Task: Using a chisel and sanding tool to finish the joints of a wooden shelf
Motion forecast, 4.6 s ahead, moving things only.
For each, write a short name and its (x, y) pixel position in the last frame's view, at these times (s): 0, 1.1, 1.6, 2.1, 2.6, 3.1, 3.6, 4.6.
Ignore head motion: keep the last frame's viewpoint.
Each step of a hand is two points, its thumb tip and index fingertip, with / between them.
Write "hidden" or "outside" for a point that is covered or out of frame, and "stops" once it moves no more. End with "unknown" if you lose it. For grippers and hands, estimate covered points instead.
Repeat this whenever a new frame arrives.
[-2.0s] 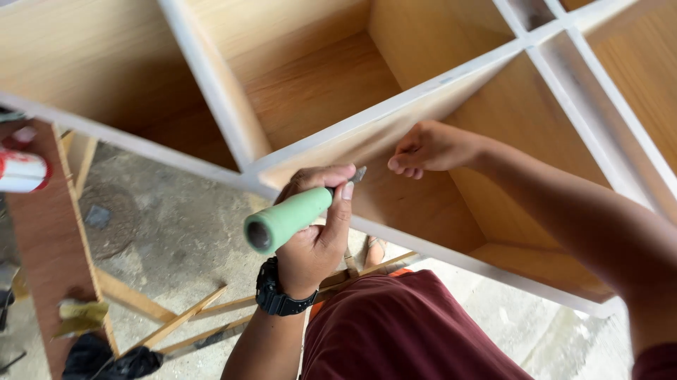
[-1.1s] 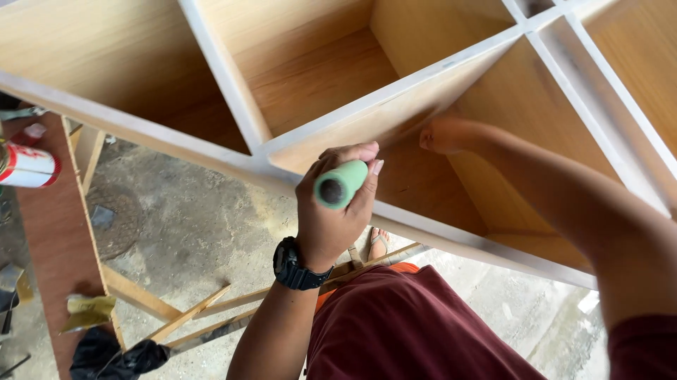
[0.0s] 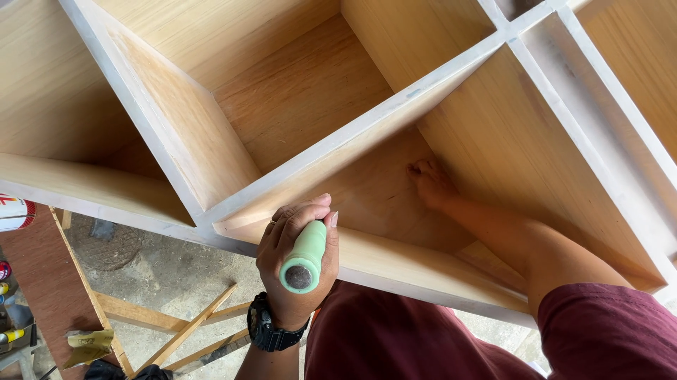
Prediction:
chisel with mint-green handle: (310, 243) (278, 236) (240, 257) (297, 229) (303, 230) (306, 227) stops
left hand: (330, 214)/(326, 212) (318, 218)/(315, 215) (278, 240)/(271, 239) (336, 214)/(334, 211) (336, 208)/(336, 203) (336, 203)/(336, 199) stops
right hand: (411, 167)/(412, 175) (388, 221)/(378, 217) (317, 307)/(323, 305) (415, 179)/(415, 188) (395, 154)/(411, 152) (408, 181)/(429, 191) (421, 187)/(405, 189) (402, 183)/(412, 179)

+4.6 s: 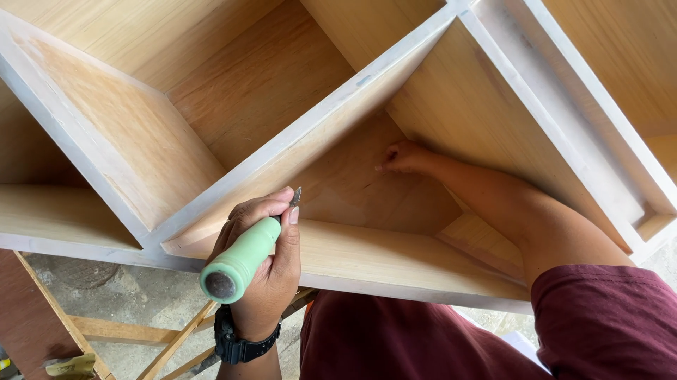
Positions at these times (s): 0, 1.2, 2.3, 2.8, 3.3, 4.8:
chisel with mint-green handle: (257, 241) (148, 350) (295, 250) (296, 258) (286, 260) outside
left hand: (286, 209)/(286, 205) (185, 323)/(176, 320) (310, 216)/(308, 212) (312, 222)/(310, 218) (307, 223)/(303, 218) outside
right hand: (376, 171)/(387, 166) (288, 337)/(239, 320) (440, 227)/(441, 213) (414, 218)/(420, 204) (382, 190)/(381, 193) outside

